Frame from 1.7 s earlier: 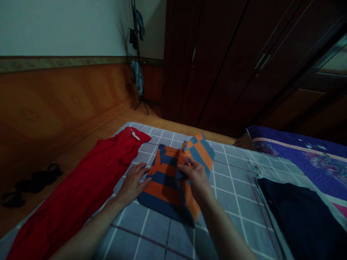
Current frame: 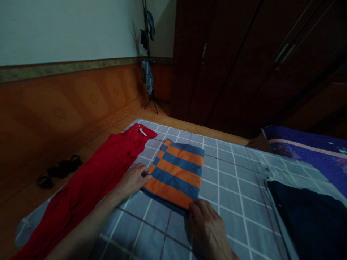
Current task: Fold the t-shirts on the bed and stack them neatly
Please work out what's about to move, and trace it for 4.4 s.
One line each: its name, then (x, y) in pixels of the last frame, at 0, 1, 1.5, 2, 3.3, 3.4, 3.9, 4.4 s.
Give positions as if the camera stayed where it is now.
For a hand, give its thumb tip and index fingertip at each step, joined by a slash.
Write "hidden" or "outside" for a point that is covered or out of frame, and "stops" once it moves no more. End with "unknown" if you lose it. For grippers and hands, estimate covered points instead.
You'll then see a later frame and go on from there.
orange and blue striped t-shirt: (176, 174) (196, 208) (193, 216) (196, 208) stops
left hand: (151, 175)/(149, 177) (163, 230)/(160, 224) (213, 201)/(217, 205) (211, 191)/(215, 174) (207, 216)/(215, 195) (203, 231)/(213, 207) (184, 252)/(198, 222) (180, 211)/(183, 185)
right hand: (196, 211)/(190, 213) (242, 251)/(231, 245) (202, 241)/(199, 212) (198, 248)/(197, 213) (204, 256)/outside (208, 252)/outside (208, 235)/(206, 211) (205, 233)/(205, 208)

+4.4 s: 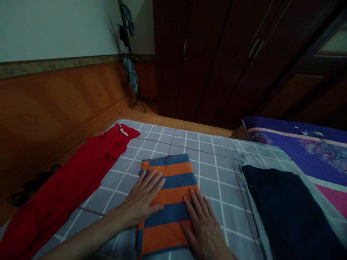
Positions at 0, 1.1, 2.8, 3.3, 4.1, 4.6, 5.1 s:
orange and blue striped t-shirt: (168, 199) (168, 199) (171, 199) (170, 194) outside outside (315, 237)
left hand: (160, 206)/(163, 180) (174, 225)/(180, 195) (153, 170)/(153, 164) (157, 173)/(153, 166) (232, 184)/(230, 167) (292, 188)/(291, 174) (266, 185)/(256, 168)

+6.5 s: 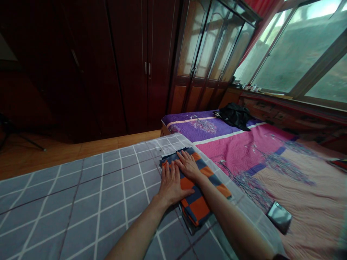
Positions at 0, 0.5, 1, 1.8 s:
left hand: (196, 192)/(178, 164) (195, 193)/(178, 165) (194, 189)/(179, 165) (127, 204)/(126, 182)
right hand: (178, 162)/(179, 153) (186, 169)/(190, 157) (197, 194)/(202, 179) (182, 206)/(187, 180)

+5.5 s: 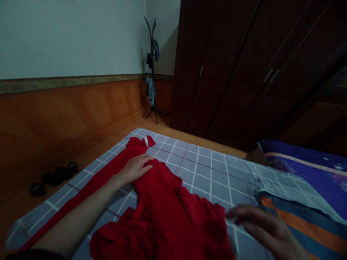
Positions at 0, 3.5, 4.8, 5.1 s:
red t-shirt with cartoon eyes: (165, 217) (182, 212) (183, 195) (183, 195)

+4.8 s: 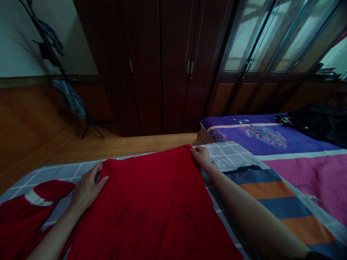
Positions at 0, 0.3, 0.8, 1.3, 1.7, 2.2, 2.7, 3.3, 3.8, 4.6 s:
left hand: (106, 175)/(101, 162) (110, 166)/(105, 164) (107, 162)/(106, 164) (110, 162)/(109, 162) (109, 163)/(107, 163) (109, 163)/(107, 164) (109, 163)/(107, 164) (108, 163)/(106, 164) (98, 160)/(96, 160) (101, 163)/(98, 166)
right hand: (189, 152)/(191, 152) (189, 151)/(189, 154) (187, 151)/(189, 153) (188, 147)/(187, 154) (176, 160)/(174, 161) (181, 157)/(180, 159) (183, 159)/(184, 159) (186, 158)/(186, 160) (194, 154)/(194, 157) (194, 153)/(195, 156)

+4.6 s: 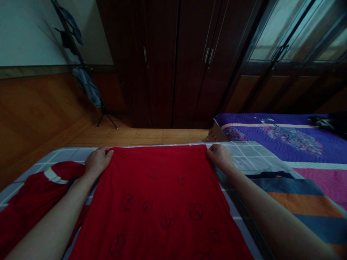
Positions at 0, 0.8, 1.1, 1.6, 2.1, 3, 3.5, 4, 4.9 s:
red t-shirt with cartoon eyes: (159, 217) (161, 216) (161, 216) (160, 218) outside (154, 258) outside outside outside
left hand: (112, 150)/(110, 152) (115, 157)/(109, 162) (106, 156)/(102, 161) (108, 152)/(107, 151) (83, 220)/(87, 214) unknown
right hand: (208, 149)/(209, 153) (204, 150)/(206, 154) (204, 149)/(206, 153) (203, 149)/(206, 153) (219, 174)/(218, 168) (236, 210)/(237, 214) outside outside unknown

